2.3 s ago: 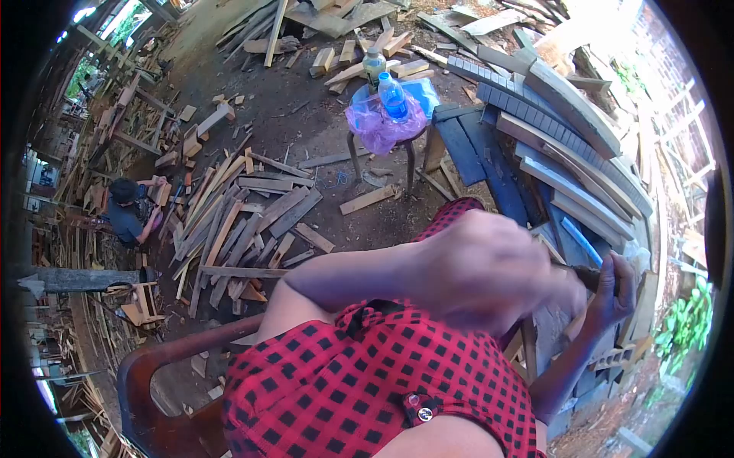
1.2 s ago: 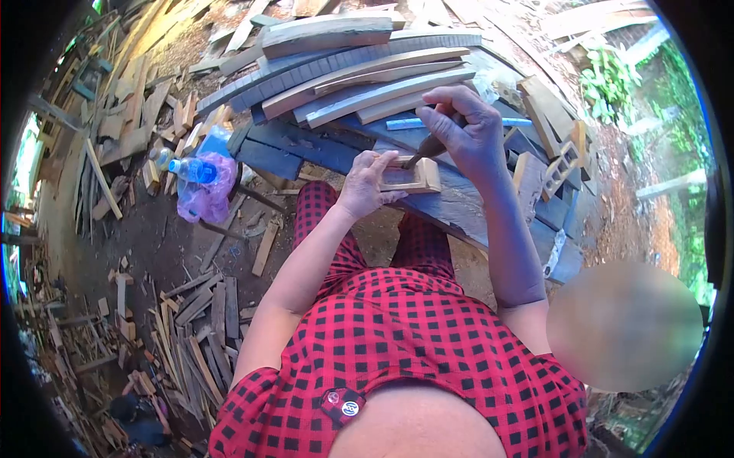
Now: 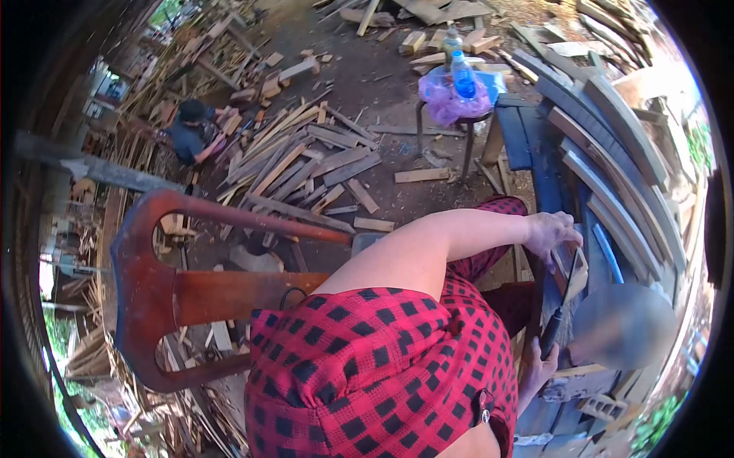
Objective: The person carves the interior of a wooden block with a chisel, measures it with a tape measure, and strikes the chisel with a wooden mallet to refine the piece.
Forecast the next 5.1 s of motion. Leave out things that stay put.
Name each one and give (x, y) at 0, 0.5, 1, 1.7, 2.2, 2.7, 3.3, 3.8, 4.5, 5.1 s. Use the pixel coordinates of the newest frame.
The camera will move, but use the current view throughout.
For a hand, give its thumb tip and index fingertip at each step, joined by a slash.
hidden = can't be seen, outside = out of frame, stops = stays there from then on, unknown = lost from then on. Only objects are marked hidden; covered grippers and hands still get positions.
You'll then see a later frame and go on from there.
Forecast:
hollowed wooden block: (570, 268) (568, 268) (567, 269) (568, 268) (566, 268) (566, 267) (567, 267) (571, 271) (577, 280) (604, 293)
dark-handled chisel: (554, 324) (555, 327) (557, 328) (555, 328) (557, 329) (557, 332) (556, 331) (566, 339) (573, 321) (568, 327)
left hand: (549, 271)/(578, 246) (548, 272)/(576, 245) (548, 272)/(577, 246) (547, 270)/(575, 245) (548, 270)/(576, 244) (547, 268)/(575, 244) (548, 272)/(577, 245) (554, 272)/(580, 247) (557, 283)/(588, 254) (585, 294)/(612, 265)
right hand: (537, 341)/(541, 342) (538, 338)/(543, 339) (538, 338)/(545, 340) (536, 338)/(543, 340) (535, 337)/(544, 340) (537, 338)/(546, 342) (535, 338)/(544, 342) (549, 343)/(550, 349) (547, 336)/(570, 342) (611, 359)/(623, 360)

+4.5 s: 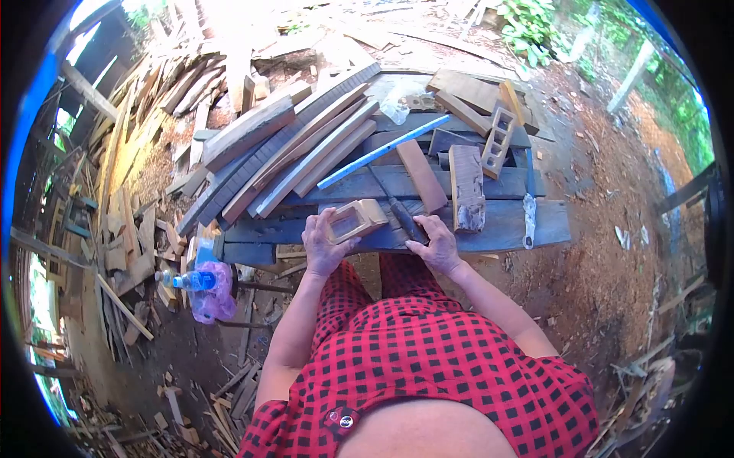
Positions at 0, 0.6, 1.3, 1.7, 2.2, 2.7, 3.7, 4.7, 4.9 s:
hollowed wooden block: (356, 221) (372, 186) (372, 188) (372, 188) (373, 188) (373, 188) hidden (373, 189) (373, 189)
worn wooden block with round holes: (420, 102) (420, 102) (412, 101) (413, 95) (397, 109) (399, 123) stops
left hand: (358, 241)/(333, 211) (374, 204)/(346, 179) stops
right hand: (410, 244)/(417, 217) (430, 170)/(434, 151) (422, 107)/(411, 92) (418, 102)/(418, 91) (409, 109)/(401, 102) (414, 98)/(412, 96) (424, 84)/(423, 82) (412, 94)/(411, 93) (414, 95)/(416, 95)

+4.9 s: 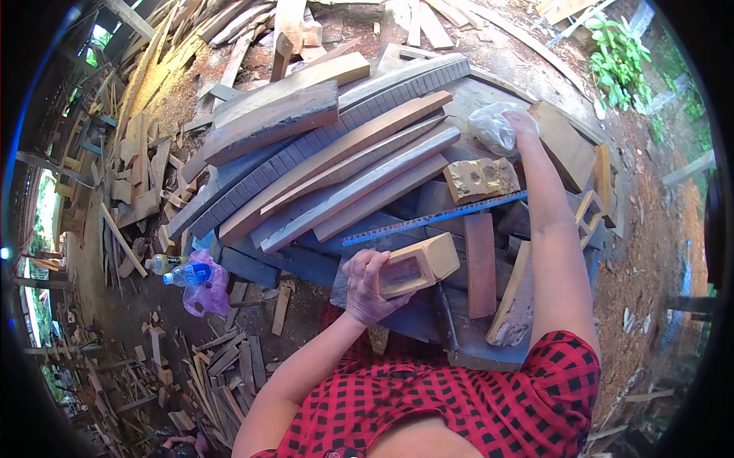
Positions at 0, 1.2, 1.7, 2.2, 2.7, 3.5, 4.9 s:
left hand: (409, 291)/(388, 255) (410, 289)/(389, 254) (410, 296)/(384, 260) (343, 381)/(343, 373) (269, 370)/(273, 364) (274, 363)/(277, 361) (287, 367)/(292, 367)
right hand: (502, 123)/(503, 122) (529, 146)/(533, 117) (493, 249)/(489, 222) (351, 369)/(332, 354) (308, 369)/(297, 348) unknown

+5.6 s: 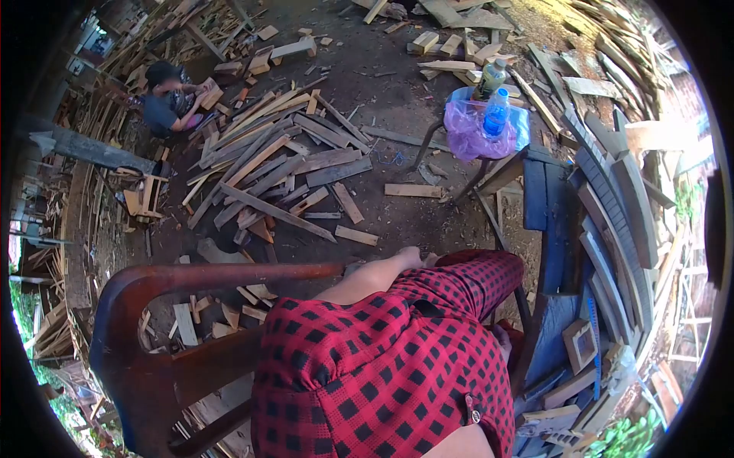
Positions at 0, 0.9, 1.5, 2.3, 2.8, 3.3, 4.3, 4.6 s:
hollowed wooden block: (580, 345) (580, 345) (580, 345) (578, 355) (579, 331) (573, 330) (570, 333) (567, 333)
dark-handled chisel: (553, 388) (553, 388) (553, 388) (552, 387) (557, 384) (558, 383) (558, 382) (572, 402)
left hand: (424, 265)/(417, 257) (595, 394)/(604, 388) (585, 448)/outside (563, 355)/(590, 342) (587, 318)/(575, 327) (562, 341)/(572, 326) (553, 342)/(579, 323) (547, 343)/(573, 319)

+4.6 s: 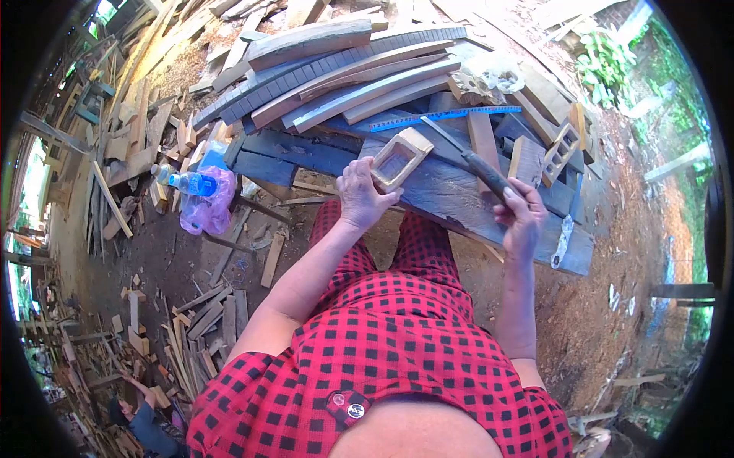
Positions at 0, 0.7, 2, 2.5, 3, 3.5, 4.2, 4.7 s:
hollowed wooden block: (400, 159) (403, 164) (371, 177) (371, 177) (375, 169) (379, 162) hidden hidden
dark-handled chisel: (479, 167) (456, 188) (428, 182) (422, 180) (415, 178) (408, 176) (391, 140) (393, 133)
left hand: (397, 192)/(372, 158) (406, 203)/(377, 166) outside/(388, 391) (264, 448)/(311, 349) (386, 234)/(374, 218) (410, 209)/(384, 168) (408, 159)/(399, 129) (411, 155)/(404, 126)
right hand: (507, 190)/(509, 178) (495, 193)/(496, 182) (470, 178)/(474, 169) (459, 167)/(466, 153) (450, 152)/(451, 132) (423, 153)/(426, 132) (442, 184)/(441, 159) (424, 229)/(418, 196)

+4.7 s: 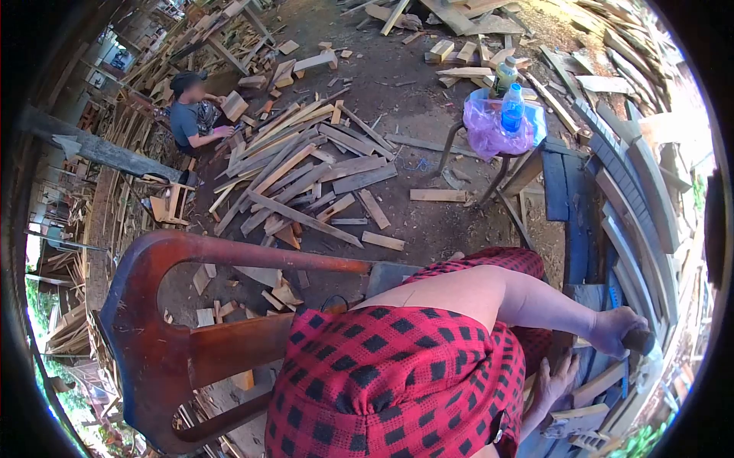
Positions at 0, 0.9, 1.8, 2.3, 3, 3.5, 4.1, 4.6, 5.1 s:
dark-handled chisel: (637, 340) (626, 341) (635, 337) (643, 333) (595, 400) (593, 400) (602, 391) stops
solid wooden mallet block: (576, 420) (576, 420) (576, 420) (583, 421) outside outside (593, 450) outside hidden
left hand: (623, 356)/(639, 346) (623, 363)/(631, 355) (627, 362)/(631, 354) (633, 358)/(636, 351) (591, 400)/(605, 395) (584, 401)/(601, 397) (594, 393)/(610, 388) stops
right hand: (546, 363)/(571, 349) (533, 360)/(573, 353) (562, 384)/(578, 380) (562, 406)/(578, 431) outside outside outside/(594, 457) outside unknown

